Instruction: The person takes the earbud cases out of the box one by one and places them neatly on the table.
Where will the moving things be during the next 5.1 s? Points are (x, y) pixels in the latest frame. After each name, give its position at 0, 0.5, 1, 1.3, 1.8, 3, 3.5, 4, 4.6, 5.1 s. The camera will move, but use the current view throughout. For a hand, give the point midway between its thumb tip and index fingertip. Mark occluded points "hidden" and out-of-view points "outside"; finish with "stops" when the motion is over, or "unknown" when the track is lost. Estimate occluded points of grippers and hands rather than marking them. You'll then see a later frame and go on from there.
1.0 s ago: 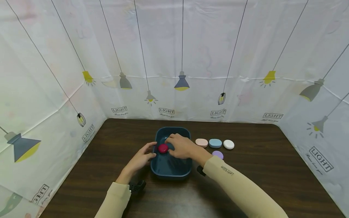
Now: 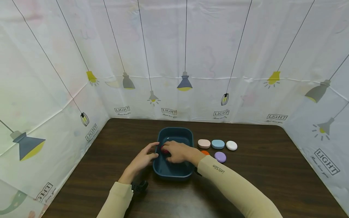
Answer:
round dark red earbud case: (165, 150) (170, 154) (171, 156) (172, 156) (175, 155) (196, 148) (208, 147) (219, 147) (228, 150) (231, 154)
right hand: (168, 154) (172, 156) (175, 159) (176, 159) (177, 158) (197, 149) (209, 148) (219, 148) (228, 151) (232, 155)

